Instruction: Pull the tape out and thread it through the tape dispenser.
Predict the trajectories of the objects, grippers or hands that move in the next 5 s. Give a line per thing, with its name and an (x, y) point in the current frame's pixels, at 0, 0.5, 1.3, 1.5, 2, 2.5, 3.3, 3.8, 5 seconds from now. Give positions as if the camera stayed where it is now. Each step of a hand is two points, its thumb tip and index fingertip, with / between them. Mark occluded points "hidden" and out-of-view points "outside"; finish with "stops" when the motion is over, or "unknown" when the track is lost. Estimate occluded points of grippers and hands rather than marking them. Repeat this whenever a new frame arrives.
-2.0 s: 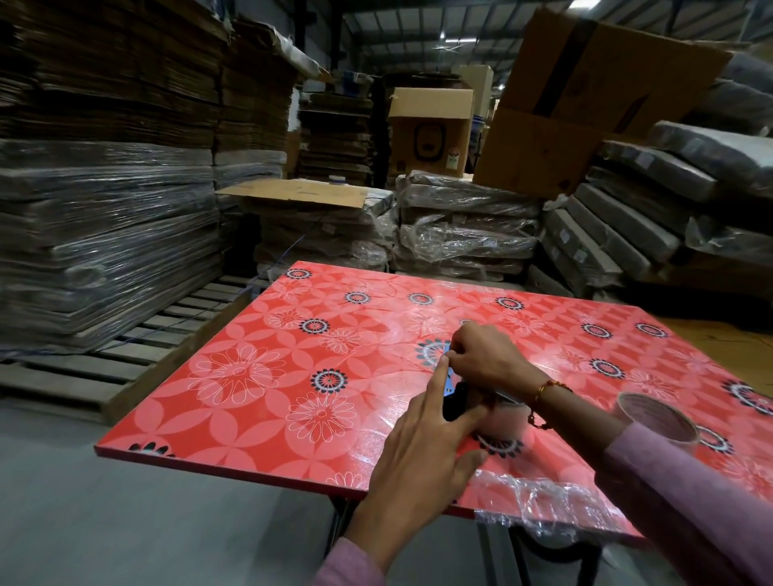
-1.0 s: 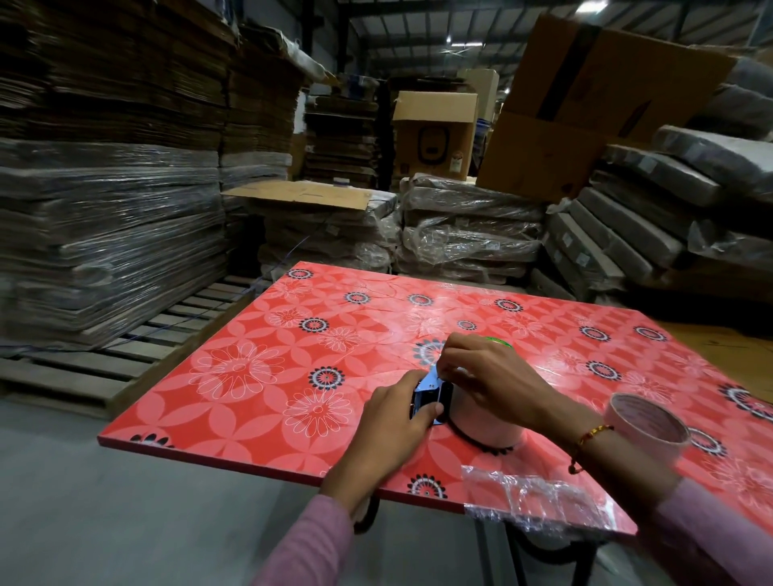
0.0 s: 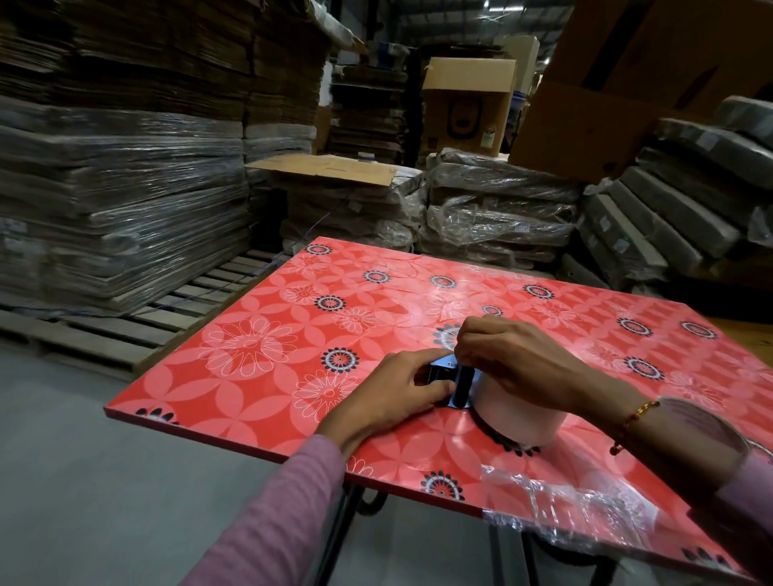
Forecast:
left hand: (451, 384)/(462, 365) (452, 383)/(463, 361) (453, 380)/(465, 357) (457, 381)/(460, 368) (449, 382)/(461, 361) (450, 381)/(460, 350) (443, 377)/(449, 367) (446, 374)/(447, 354) (443, 377)/(449, 339)
right hand: (468, 351)/(467, 363) (463, 354)/(464, 363) (468, 350)/(464, 361) (467, 343)/(472, 352) (460, 349)/(460, 360) (457, 350)/(456, 362) (447, 356)/(446, 362) (481, 439)/(477, 348) (464, 362)/(464, 364)

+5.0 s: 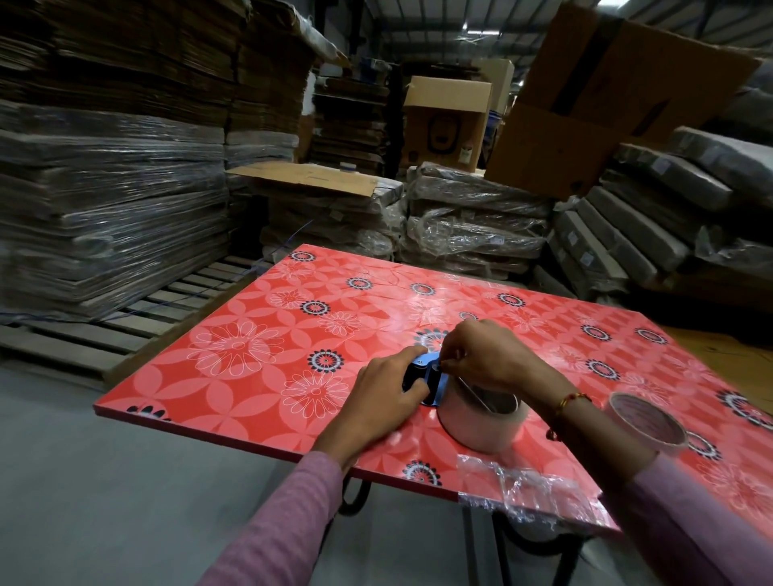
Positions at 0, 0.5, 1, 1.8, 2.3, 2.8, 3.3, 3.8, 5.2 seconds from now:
left hand: (422, 375)/(428, 341) (421, 381)/(427, 354) (421, 380)/(428, 357) (421, 380)/(429, 356) (422, 382)/(432, 357) (424, 382)/(434, 355) (423, 383)/(435, 359) (440, 389)/(437, 352) (439, 385)/(432, 357)
right hand: (441, 362)/(442, 364) (448, 362)/(446, 366) (452, 361)/(444, 364) (454, 361)/(448, 365) (454, 361)/(445, 362) (461, 368)/(445, 365) (464, 369)/(442, 368) (462, 368)/(446, 361) (458, 363)/(445, 364)

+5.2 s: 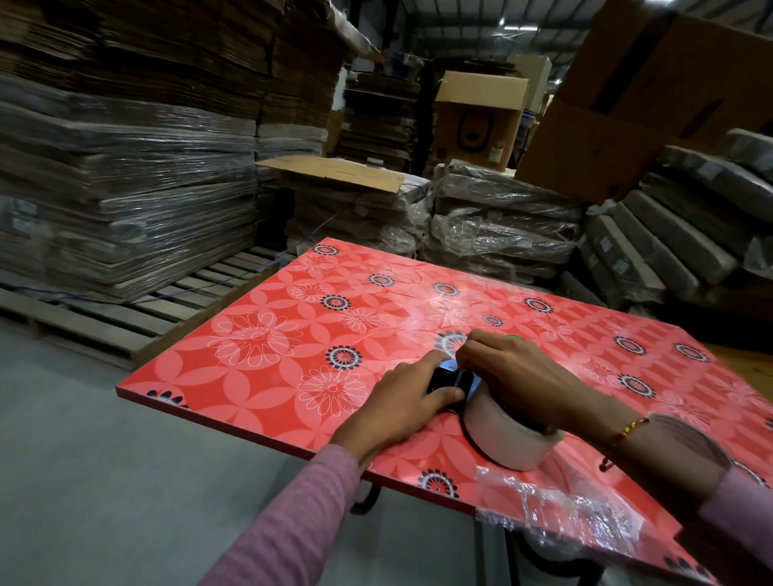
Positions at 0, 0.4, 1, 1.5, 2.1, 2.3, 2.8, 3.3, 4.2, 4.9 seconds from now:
left hand: (462, 391)/(455, 361) (457, 386)/(453, 367) (450, 380)/(447, 344) (447, 386)/(448, 349) (451, 391)/(451, 351) (457, 395)/(452, 355) (442, 395)/(451, 349) (444, 395)/(452, 347) (450, 396)/(447, 364) (446, 400)/(453, 353)
right hand: (483, 370)/(469, 370) (474, 367)/(465, 368) (465, 365)/(464, 361) (465, 375)/(462, 365) (457, 385)/(459, 362) (450, 400)/(453, 366) (476, 412)/(455, 367) (473, 379)/(466, 362) (482, 370)/(480, 356) (478, 370)/(492, 360)

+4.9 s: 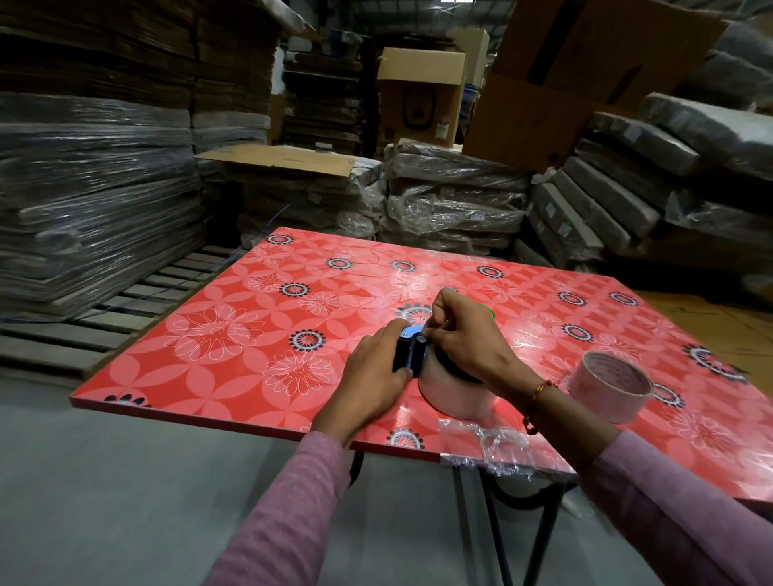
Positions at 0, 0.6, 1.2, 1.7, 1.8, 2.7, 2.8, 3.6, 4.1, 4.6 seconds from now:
left hand: (407, 366)/(410, 322) (402, 365)/(409, 313) (405, 358)/(410, 330) (402, 356)/(413, 324) (401, 356)/(412, 327) (407, 358)/(404, 338) (407, 358)/(404, 338) (403, 358)/(403, 341) stops
right hand: (434, 335)/(444, 323) (437, 332)/(425, 332) (440, 334)/(425, 327) (411, 345)/(405, 321) (407, 347)/(400, 323) (413, 315)/(410, 311) (429, 327)/(438, 309) (447, 390)/(445, 326) (455, 357)/(453, 316) (457, 338)/(449, 331)

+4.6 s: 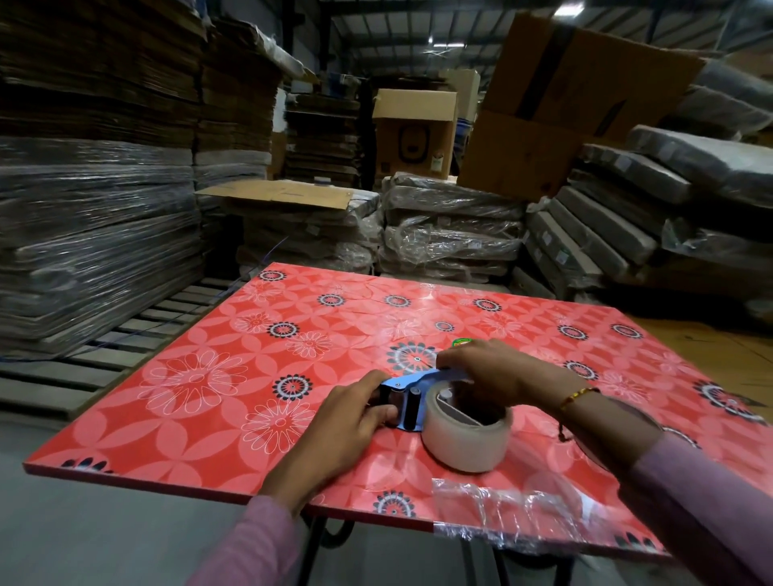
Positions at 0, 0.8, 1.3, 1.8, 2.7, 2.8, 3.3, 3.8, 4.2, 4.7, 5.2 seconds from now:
blue tape dispenser with clear tape roll: (441, 411) (444, 413) (441, 413) (442, 412) (436, 414) (435, 414) (438, 415) (436, 415) (439, 418) (446, 430) (442, 402)
left hand: (391, 407)/(392, 393) (415, 423)/(408, 389) (395, 412)/(398, 397) (399, 422)/(393, 367) (370, 412)/(372, 418) (369, 411)/(370, 418) (366, 412)/(375, 416) (384, 422)/(366, 426) (369, 424)/(358, 421) (372, 433)/(373, 424) (371, 361)/(376, 369)
right hand: (451, 383)/(443, 374) (447, 390)/(451, 390) (442, 395)/(448, 389) (450, 398)/(454, 392) (447, 403)/(446, 394) (452, 400)/(450, 396) (449, 400)/(456, 395) (447, 398)/(454, 389) (445, 405)/(458, 391) (450, 417)/(460, 417) (450, 397)/(427, 397)

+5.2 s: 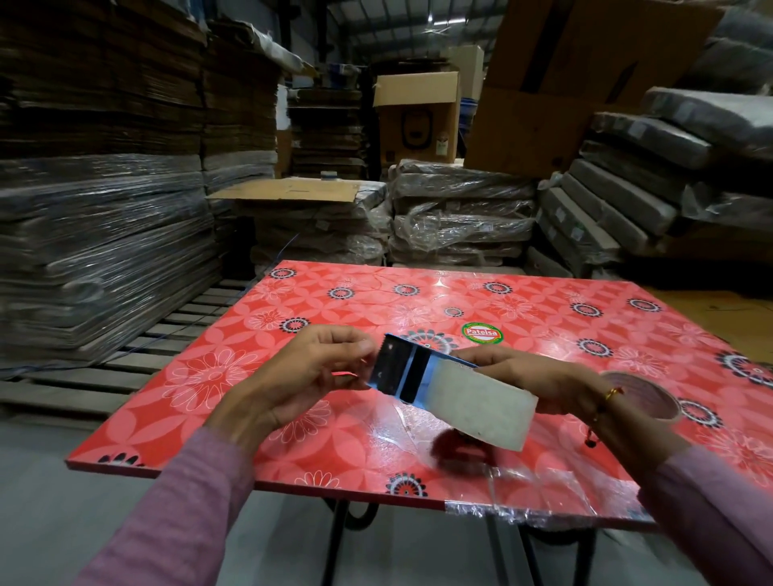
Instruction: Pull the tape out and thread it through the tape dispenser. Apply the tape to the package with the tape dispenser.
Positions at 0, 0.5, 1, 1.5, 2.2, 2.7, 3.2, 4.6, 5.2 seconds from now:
blue tape dispenser with clear tape roll: (449, 387) (450, 356) (473, 295) (512, 225) (591, 421) (595, 547) (596, 524) (589, 531) (594, 546)
left hand: (375, 350)/(380, 358) (397, 312)/(408, 314) (421, 253)/(417, 245) (483, 199)/(476, 210) (526, 386)/(542, 372) (539, 480)/(551, 485) (536, 471)/(551, 476) (560, 470)/(530, 448) (578, 467)/(540, 402)
right hand: (456, 381)/(434, 382) (447, 355)/(435, 362) (487, 295)/(444, 288) (509, 240)/(509, 206) (570, 443)/(612, 447) (577, 573)/(629, 580) (576, 549)/(630, 559) (568, 557)/(630, 568) (569, 574)/(628, 579)

